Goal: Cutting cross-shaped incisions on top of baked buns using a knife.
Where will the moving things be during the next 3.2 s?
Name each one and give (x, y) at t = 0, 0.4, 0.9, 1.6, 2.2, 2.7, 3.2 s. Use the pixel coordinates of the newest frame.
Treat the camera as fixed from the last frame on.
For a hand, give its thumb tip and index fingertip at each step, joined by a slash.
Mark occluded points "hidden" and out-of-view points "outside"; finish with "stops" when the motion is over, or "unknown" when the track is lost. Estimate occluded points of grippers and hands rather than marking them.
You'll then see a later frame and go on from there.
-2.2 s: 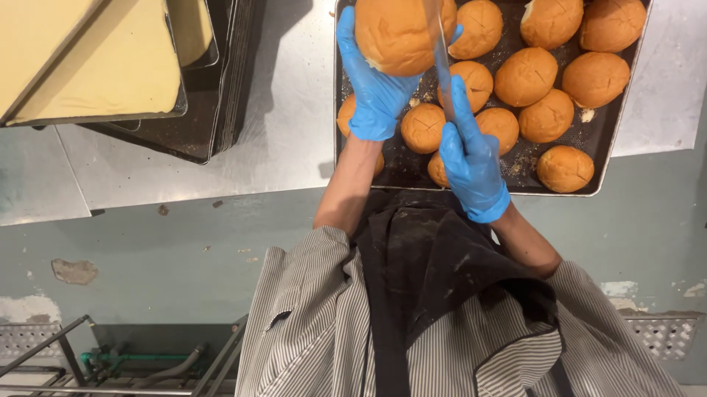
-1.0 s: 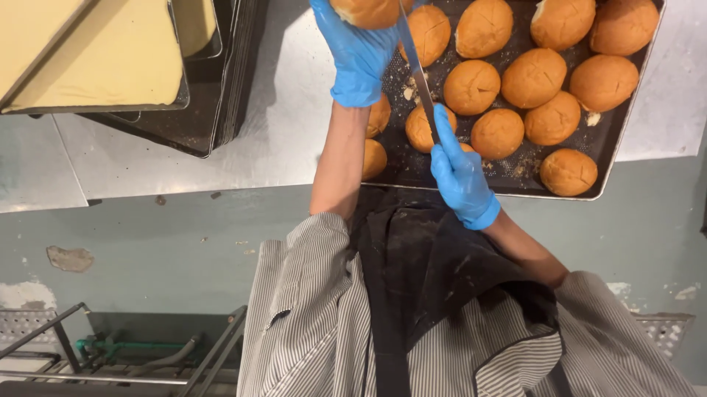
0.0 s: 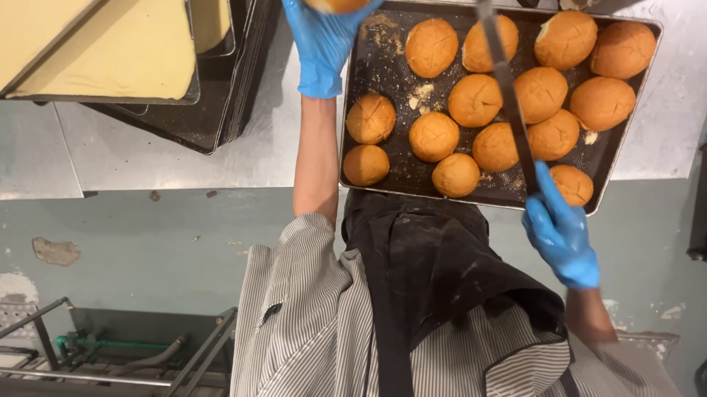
long serrated knife: (509, 99) (437, 63) (444, 78) (435, 69) (427, 86) (426, 92) (507, 114)
golden baked bun: (336, 3) (398, 29) (399, 27) (395, 24) (387, 24) (384, 24) (366, 10)
left hand: outside (355, 16)/outside (369, 11)/outside outside outside (341, 3)/outside (328, 0)/outside
right hand: (531, 208)/(535, 167) (445, 132)/(456, 86) (454, 147)/(463, 103) (445, 128)/(453, 81) (440, 147)/(444, 103) (447, 165)/(448, 125) (546, 224)/(543, 182)

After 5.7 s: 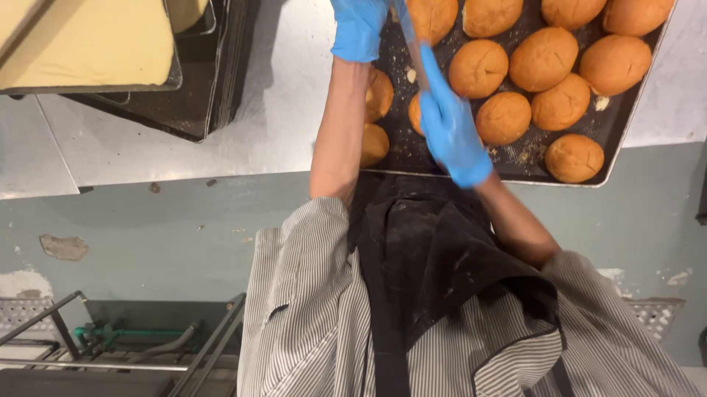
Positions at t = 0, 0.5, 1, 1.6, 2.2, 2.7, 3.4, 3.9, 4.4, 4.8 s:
long serrated knife: (411, 39) (415, 59) (642, 165) (643, 173) (684, 116) (614, 84) (601, 61) (560, 47) (533, 41) (511, 50)
golden baked bun: (470, 148) (470, 148) (470, 148) (487, 158) (603, 120) (680, 61) (671, 65) outside (671, 38) outside
right hand: (425, 96)/(427, 43) (436, 120)/(436, 71) (610, 238)/(625, 200) (620, 221)/(646, 188) (601, 181)/(584, 165) (573, 156)/(622, 120) (577, 125)/(582, 106) (540, 117)/(543, 98) (519, 127)/(522, 116) (513, 144)/(511, 125)

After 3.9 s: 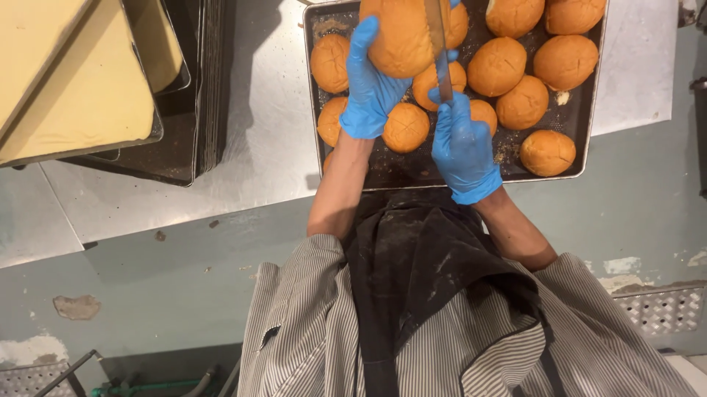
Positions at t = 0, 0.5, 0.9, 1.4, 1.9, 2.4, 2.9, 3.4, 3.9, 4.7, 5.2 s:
long serrated knife: (439, 46) (425, 45) (404, 55) (399, 72) (380, 84) (437, 45) (396, 42) (380, 46) (377, 62) (372, 69) (450, 61)
golden baked bun: (402, 35) (391, 23) (357, 6) (334, 16) (272, 12) (320, 27) (344, 28) (316, 12) (301, 15) (284, 10) (298, 8)
left hand: (369, 28)/outside (358, 14)/outside (328, 7)/outside (328, 15)/outside outside (282, 16)/outside (320, 13)/outside (295, 7)/outside (287, 2)/outside outside (269, 3)/outside
right hand: (440, 107)/(439, 91) (433, 119)/(435, 110) (427, 135)/(422, 119) (420, 137)/(415, 122) (430, 154)/(424, 140) (451, 125)/(443, 114) (408, 107)/(406, 95) (408, 120)/(406, 105) (404, 133)/(399, 122) (405, 136)/(399, 125) (478, 158)/(472, 150)

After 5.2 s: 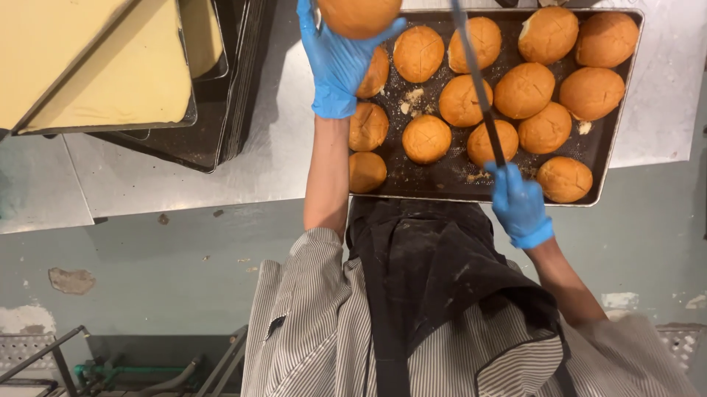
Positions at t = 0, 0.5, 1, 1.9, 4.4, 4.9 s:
long serrated knife: (476, 79) (438, 58) (433, 66) (424, 67) (464, 159) (584, 189)
golden baked bun: (359, 11) (406, 30) (409, 32) (402, 29) hidden (466, 172)
left hand: (310, 6)/outside (357, 15)/outside (363, 20)/outside (351, 17)/outside unknown
right hand: (495, 176)/(489, 167) (442, 123)/(435, 117) (438, 129)/(434, 121) (440, 137)/(443, 119) (501, 233)/(495, 224) (566, 238)/(557, 233)

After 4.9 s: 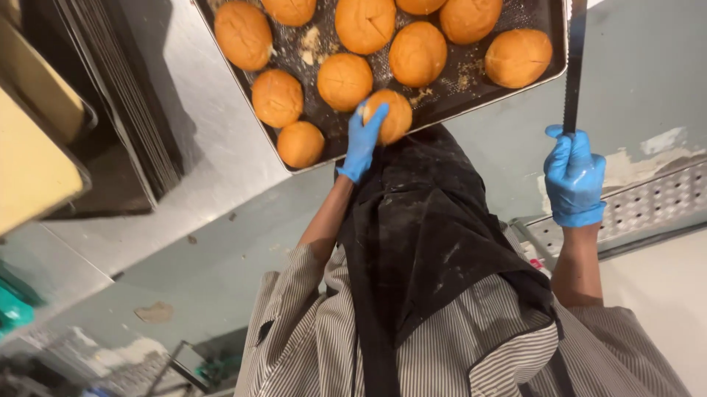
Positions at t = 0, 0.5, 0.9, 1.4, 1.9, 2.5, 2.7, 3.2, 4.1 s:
long serrated knife: (574, 66) (536, 59) (536, 50) (539, 17) outside outside outside outside (355, 45)
golden baked bun: (388, 116) (404, 102) stops
golden baked bun: (418, 53) (418, 53) (430, 91) (424, 51) outside outside outside outside (186, 20)
left hand: (384, 107)/(382, 102) (400, 90)/(376, 75) (440, 90)/(406, 66) (365, 37)/(410, 16) outside outside outside outside (166, 23)/outside
right hand: (562, 137)/(551, 133) (548, 118)/(539, 114) (544, 117)/(535, 111) (529, 135)/(521, 127) (448, 67)/(441, 55) (434, 39)/(430, 29) (433, 54)/(432, 47) (431, 74)/(431, 48) (440, 111)/(433, 96)

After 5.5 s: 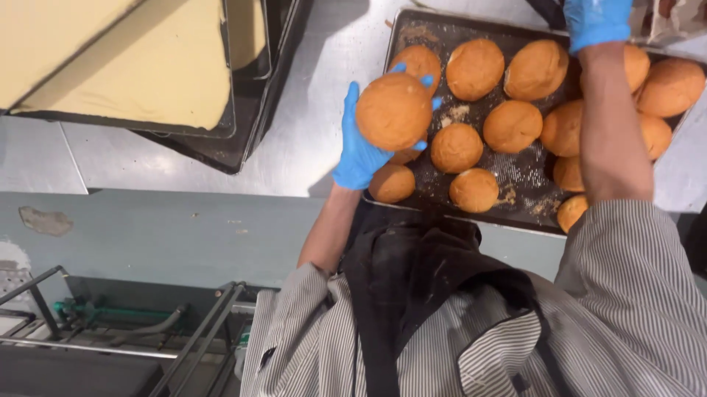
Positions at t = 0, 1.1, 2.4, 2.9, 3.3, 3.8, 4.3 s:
long serrated knife: hidden (460, 143) (440, 144) (424, 156) (488, 150) (458, 134) (443, 143)
golden baked bun: (393, 111) (428, 110) (424, 109) (402, 92) (368, 60) (428, 95) (413, 92)
left hand: (348, 83)/(402, 65) (395, 98)/(434, 79) (381, 96)/(426, 75) (353, 74)/(391, 48) (317, 57)/(358, 23) (386, 78)/(425, 56) (375, 76)/(413, 53)

